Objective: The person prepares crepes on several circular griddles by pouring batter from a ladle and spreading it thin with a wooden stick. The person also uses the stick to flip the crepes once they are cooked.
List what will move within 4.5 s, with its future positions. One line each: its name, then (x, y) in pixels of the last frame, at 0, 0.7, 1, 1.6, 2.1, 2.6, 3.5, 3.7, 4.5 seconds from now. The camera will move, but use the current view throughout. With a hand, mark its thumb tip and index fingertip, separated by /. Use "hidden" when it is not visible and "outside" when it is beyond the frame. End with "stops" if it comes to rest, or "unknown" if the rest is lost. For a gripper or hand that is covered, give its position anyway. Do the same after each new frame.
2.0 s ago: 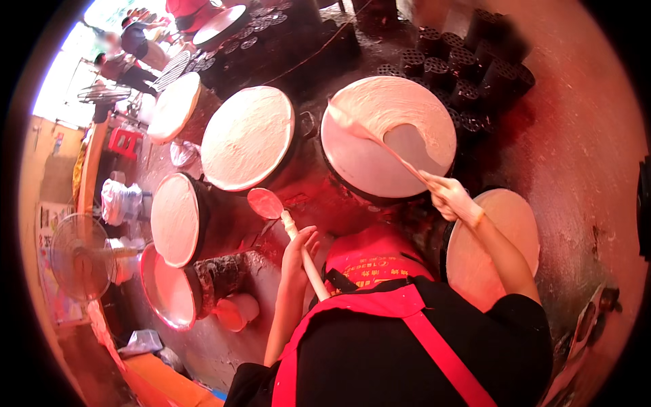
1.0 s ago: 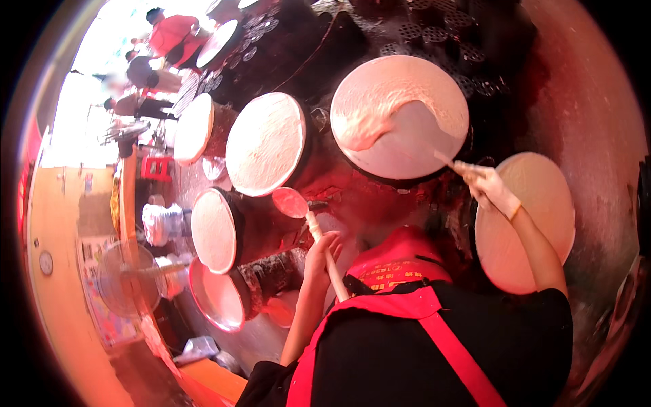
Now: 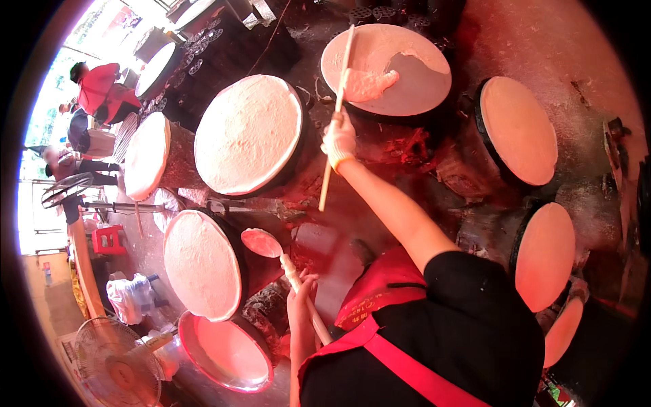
long-handled metal ladle: (290, 270) (331, 218) (362, 193) (362, 183) (369, 176) (374, 139) (339, 200) (328, 242) (337, 266)
flat wooden spreading stick: (338, 112) (422, 126) (421, 127) (457, 92) (437, 106) (445, 117) (452, 120) (370, 176) (351, 288)
left hand: (308, 279)/(313, 276) (352, 232)/(355, 226) (382, 205)/(383, 200) (382, 198)/(383, 199) (381, 191)/(379, 194) (384, 144)/(384, 151) (349, 198)/(354, 200) (336, 240)/(338, 252) (348, 270)/(350, 263)
right hand: (337, 111)/(338, 105) (436, 140)/(428, 133) (438, 137)/(426, 131) (459, 102)/(455, 94) (439, 116)/(437, 108) (461, 132)/(452, 123) (448, 139)/(450, 129) (405, 204)/(403, 185) (403, 148)/(404, 145)

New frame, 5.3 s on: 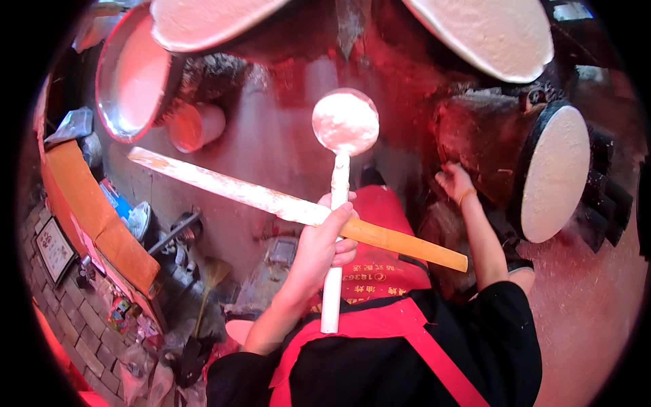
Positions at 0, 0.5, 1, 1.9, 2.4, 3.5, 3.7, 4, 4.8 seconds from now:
long-handled metal ladle: (341, 181) (275, 154) (184, 199) (75, 69) hidden hidden (136, 52) (122, 100) (152, 137)
flat wooden spreading stick: (300, 211) (325, 109) (210, 44) hidden hidden outside (282, 1) outside outside
left hand: (348, 205)/(353, 196) (283, 165)/(291, 167) (190, 211)/(199, 195) (70, 85)/(84, 67) unknown
right hand: (448, 164)/(447, 162) (353, 151)/(349, 122) (247, 36)/(250, 26) unknown

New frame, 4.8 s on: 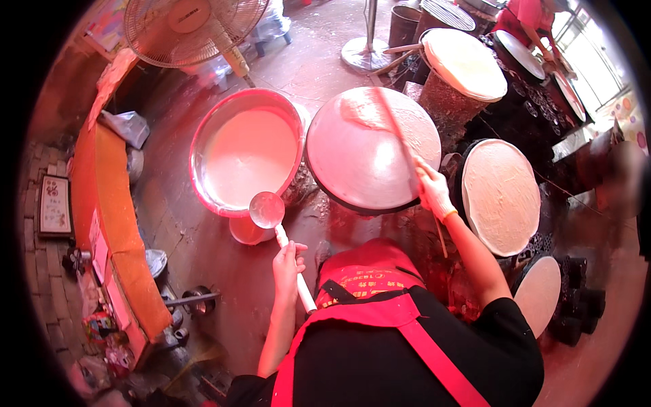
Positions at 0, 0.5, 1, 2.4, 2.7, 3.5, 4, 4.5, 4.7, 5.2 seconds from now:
long-handled metal ladle: (282, 238) (290, 263) (290, 287) (224, 277) (245, 272) (301, 264) (291, 249) (301, 255) (297, 259) (305, 254)
flat wooden spreading stick: (412, 163) (414, 147) (390, 169) (342, 222) (342, 211) (433, 193) (421, 198) (398, 199) (417, 200) (405, 190)
left hand: (290, 241)/(304, 248) (290, 263)/(308, 265) (295, 287)/(308, 288) (231, 284)/(239, 289) (253, 280)/(262, 286) (308, 273)/(321, 272) (293, 260)/(305, 263) (305, 269)/(309, 268) (303, 273)/(306, 272) (312, 265)/(314, 265)
right hand: (420, 171)/(416, 161) (424, 155)/(416, 149) (417, 178)/(406, 174) (343, 229)/(345, 220) (352, 216)/(346, 215) (442, 205)/(433, 200) (419, 202)/(425, 190) (399, 215)/(404, 202) (409, 206)/(414, 193) (407, 207)/(410, 195)

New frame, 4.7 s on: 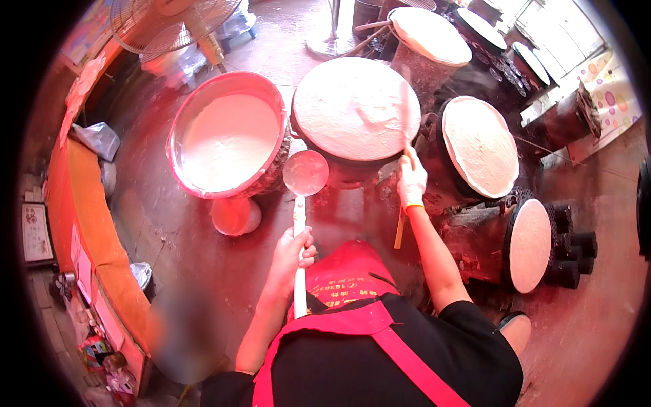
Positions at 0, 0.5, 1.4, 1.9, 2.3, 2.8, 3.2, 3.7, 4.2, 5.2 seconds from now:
long-handled metal ladle: (300, 216) (308, 210) (283, 165) (277, 202) (323, 180) (323, 134) (288, 124) (296, 128) (212, 161) (192, 94)
flat wooden spreading stick: (405, 153) (392, 146) (354, 173) (438, 151) (457, 165) (476, 109) (484, 80) (459, 67) (411, 89) (258, 122)
large round crepe: (480, 147) (480, 147) (480, 147) (480, 147) (483, 141) (493, 63) (436, 44) (429, 38) stops
left hand: (308, 230)/(310, 230) (316, 220)/(318, 221) (293, 168)/(287, 173) (281, 209)/(281, 211) (320, 184)/(330, 182) (321, 141)/(331, 137) (290, 132)/(297, 130) (295, 136)/(304, 132) (221, 163)/(216, 155) (191, 91)/(199, 90)
right hand: (399, 159)/(401, 147) (396, 160)/(397, 151) (367, 199)/(370, 186) (452, 170)/(458, 166) (479, 180)/(482, 177) (513, 21)/(516, 27) (477, 73)/(477, 74) (449, 61)/(447, 65) (414, 105)/(403, 111) (297, 147)/(281, 123)

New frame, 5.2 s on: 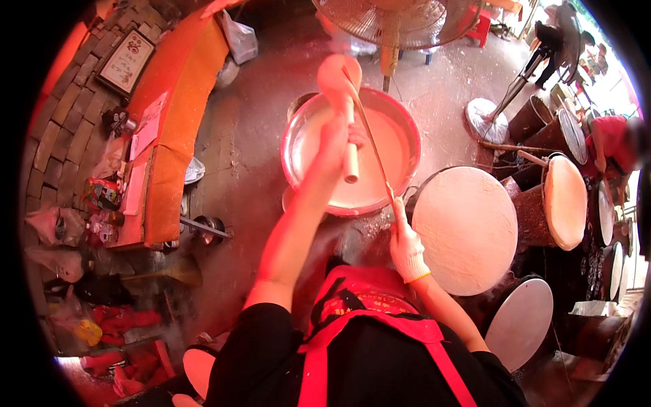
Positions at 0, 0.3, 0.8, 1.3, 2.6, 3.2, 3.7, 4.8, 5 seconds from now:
long-handled metal ladle: (347, 112) (291, 38) (376, 180) (578, 355) (523, 323) (458, 301) (453, 317) (448, 316) (460, 308)
flat wooden spreading stick: (384, 181) (433, 148) (456, 289) (553, 380) (509, 350) (511, 350) (516, 356) (480, 376) (466, 390)
left hand: (348, 108)/(355, 114) (302, 23)/(304, 44) (370, 174)/(365, 182) (578, 351)/(585, 337) (503, 340)/(495, 339) (443, 324)/(439, 322) (442, 340)/(439, 337) (436, 341)/(437, 331) (441, 332)/(444, 323)
right hand: (397, 230)/(402, 201) (439, 206)/(453, 176) (432, 337)/(448, 323) (524, 403)/(540, 391) (510, 352)/(513, 350) (504, 356)/(510, 351) (511, 362)/(517, 354) (470, 399)/(473, 390) (447, 404)/(454, 395)

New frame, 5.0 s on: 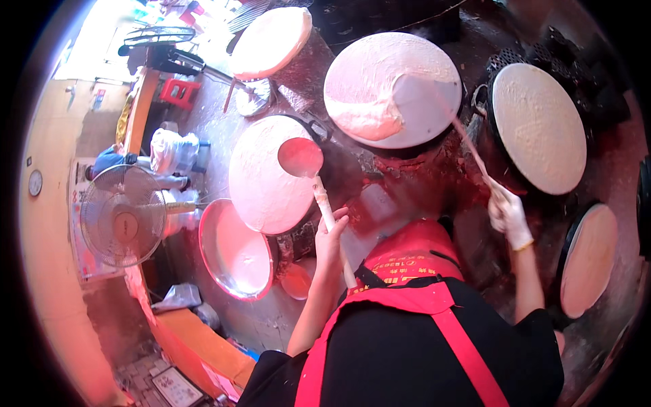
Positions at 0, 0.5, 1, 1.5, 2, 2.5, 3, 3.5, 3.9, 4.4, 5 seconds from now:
long-handled metal ladle: (321, 197) (291, 252) (292, 255) (308, 248) (332, 219) (352, 209) (349, 209) (373, 198) (387, 142) (348, 179) (325, 217)
flat wooden spreading stick: (478, 163) (339, 148) (333, 130) (410, 154) (432, 140) (457, 117) (422, 128) (460, 116) (457, 147) (432, 161) (474, 222)
left hand: (346, 220)/(345, 211) (313, 271)/(314, 263) (316, 277)/(318, 268) (327, 271)/(329, 260) (355, 246)/(357, 235) (375, 228)/(379, 226) (362, 220)/(365, 221) (383, 210)/(384, 213) (398, 145)/(396, 148) (354, 186)/(352, 191) (334, 240)/(331, 237)
right hand: (492, 194)/(484, 179) (341, 153)/(347, 144) (334, 141)/(341, 129) (408, 159)/(411, 148) (434, 150)/(432, 140) (462, 123)/(456, 116) (434, 136)/(432, 123) (459, 119)/(457, 110) (460, 152)/(458, 143) (444, 173)/(444, 161) (475, 265)/(487, 249)

